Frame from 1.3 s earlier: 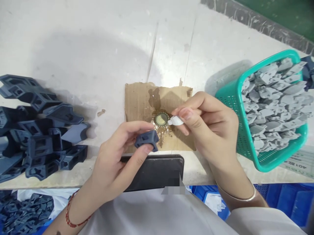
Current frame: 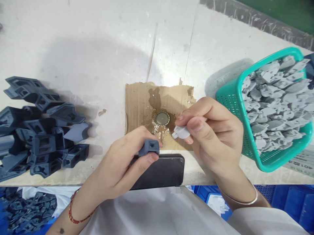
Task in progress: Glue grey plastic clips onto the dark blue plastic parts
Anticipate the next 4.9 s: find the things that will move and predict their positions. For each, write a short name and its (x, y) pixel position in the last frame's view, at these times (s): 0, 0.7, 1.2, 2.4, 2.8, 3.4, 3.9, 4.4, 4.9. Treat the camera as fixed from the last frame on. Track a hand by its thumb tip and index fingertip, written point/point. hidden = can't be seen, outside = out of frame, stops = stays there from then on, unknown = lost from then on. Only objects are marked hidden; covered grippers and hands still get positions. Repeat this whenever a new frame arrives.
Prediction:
dark blue plastic part: (149, 148) (153, 150) (151, 149) (140, 145) (110, 88) (110, 82) stops
grey plastic clip: (181, 133) (164, 144) hidden (150, 135) (127, 84) (126, 79) stops
dark blue plastic part: hidden hidden hidden hidden hidden hidden hidden (90, 129) (140, 135)
grey plastic clip: hidden hidden hidden hidden hidden (254, 87) (204, 109) (168, 118) (162, 120)
left hand: (152, 150)/(160, 151) (158, 152)/(159, 158) (159, 151)/(148, 166) (149, 146)/(157, 145) (116, 90)/(116, 82) (63, 100)/(55, 89) unknown
right hand: (185, 119)/(177, 124) (164, 143)/(165, 150) (155, 144)/(164, 155) (170, 161)/(171, 122) (239, 93)/(239, 96) (256, 89)/(267, 90) (223, 108)/(212, 108) (165, 123)/(163, 127) (163, 123)/(162, 129)

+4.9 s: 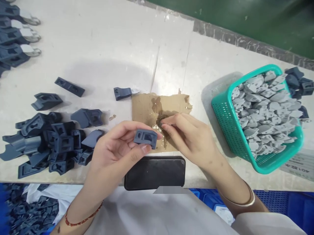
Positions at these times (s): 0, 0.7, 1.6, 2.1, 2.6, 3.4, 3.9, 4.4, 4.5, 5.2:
dark blue plastic part: (146, 137) (146, 142) (151, 152) (151, 151) (152, 152) (126, 88) (151, 68) stops
grey plastic clip: (164, 125) (183, 129) (170, 145) (161, 148) (166, 147) (137, 90) (140, 72) stops
dark blue plastic part: (70, 87) (70, 87) (70, 87) (70, 87) (70, 87) (70, 87) (69, 86) (128, 126) (146, 139) (152, 139)
grey plastic clip: hidden hidden hidden hidden hidden hidden hidden (210, 132) (200, 131) (176, 125)
left hand: (152, 140)/(155, 133) (153, 145)/(151, 140) (159, 153)/(159, 154) (161, 152)/(157, 160) (163, 153)/(154, 164) (132, 103)/(127, 82) (81, 92)/(73, 73) unknown
right hand: (165, 127)/(164, 132) (188, 124)/(180, 123) (174, 141)/(168, 145) (160, 148)/(159, 155) (166, 145)/(171, 154) (238, 111)/(236, 104) unknown

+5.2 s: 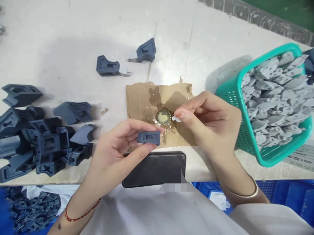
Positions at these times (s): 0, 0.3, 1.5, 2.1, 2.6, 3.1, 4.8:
dark blue plastic part: (149, 137) (148, 141) (152, 145) (153, 144) (152, 145) (150, 143) (108, 57)
grey plastic clip: (177, 118) (169, 114) (177, 122) (166, 139) (163, 140) (161, 140) (124, 70)
left hand: (156, 141)/(158, 134) (155, 143)/(161, 135) (156, 147)/(157, 155) (157, 145)/(154, 155) (158, 145)/(149, 160) (155, 143)/(148, 158) unknown
right hand: (170, 111)/(180, 117) (166, 111)/(175, 121) (173, 111)/(179, 126) (161, 129)/(169, 139) (159, 137)/(161, 145) (160, 134)/(169, 150) (196, 109)/(193, 105)

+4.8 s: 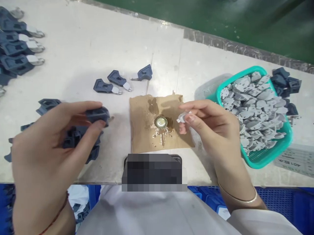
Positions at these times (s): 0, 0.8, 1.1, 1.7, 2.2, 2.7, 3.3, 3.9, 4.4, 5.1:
dark blue plastic part: hidden (149, 135) (148, 139) (145, 141) (153, 140) (152, 139) (152, 141) (153, 140) (128, 80) (128, 80)
grey plastic clip: (183, 117) (162, 123) (169, 120) (176, 122) (166, 135) (161, 136) (160, 131) (158, 130) (119, 72) (119, 72)
right hand: (182, 116)/(179, 113) (162, 125)/(159, 128) (169, 117)/(168, 121) (179, 115)/(172, 119) (168, 132)/(170, 133) (162, 134)/(162, 139) (145, 148)/(146, 120) (162, 148)/(161, 118) (230, 106)/(220, 102) (217, 110)/(221, 99)

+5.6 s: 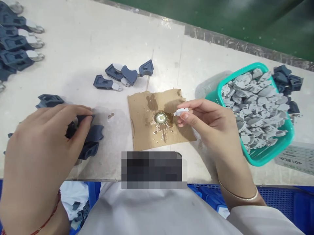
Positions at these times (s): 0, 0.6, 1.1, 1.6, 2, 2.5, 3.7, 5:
dark blue plastic part: (78, 124) (142, 130) (147, 131) (149, 132) (149, 133) (150, 134) (104, 102) (94, 88)
grey plastic clip: (181, 112) (161, 119) (165, 117) (167, 121) (163, 123) (163, 125) (116, 89) (106, 89)
dark blue plastic part: (94, 133) (94, 133) (94, 133) (94, 133) (94, 133) (94, 133) hidden (100, 126)
left hand: (92, 118)/(93, 116) (133, 121)/(132, 125) (148, 130)/(147, 119) (154, 134)/(155, 123) (156, 135)/(155, 127) (158, 135)/(157, 130) (118, 105)/(111, 87) (103, 129)/(93, 112)
right hand: (180, 113)/(178, 111) (162, 125)/(158, 122) (165, 123)/(161, 120) (168, 123)/(170, 125) (161, 126)/(164, 129) (158, 128)/(160, 129) (236, 94)/(234, 87) (237, 92)/(244, 81)

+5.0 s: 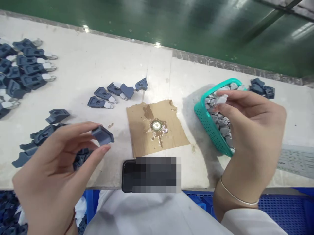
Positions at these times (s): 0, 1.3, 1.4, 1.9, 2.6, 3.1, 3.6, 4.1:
dark blue plastic part: (103, 135) (142, 139) (140, 140) (130, 138) (139, 136) (145, 141) (145, 141) (143, 142)
grey plastic clip: (221, 100) (162, 124) (162, 125) (156, 126) (162, 124) (157, 132) (151, 136) (154, 138)
left hand: (106, 137)/(98, 124) (145, 136)/(141, 133) (146, 136)/(141, 132) (141, 133)/(134, 129) (143, 136)/(145, 136) (145, 140)/(152, 144) stops
right hand: (215, 103)/(218, 95) (163, 123)/(167, 129) (161, 124)/(164, 129) (157, 127)/(156, 132) (162, 123)/(161, 126) (157, 128)/(155, 130) (151, 134)/(148, 136) (152, 135)/(154, 140)

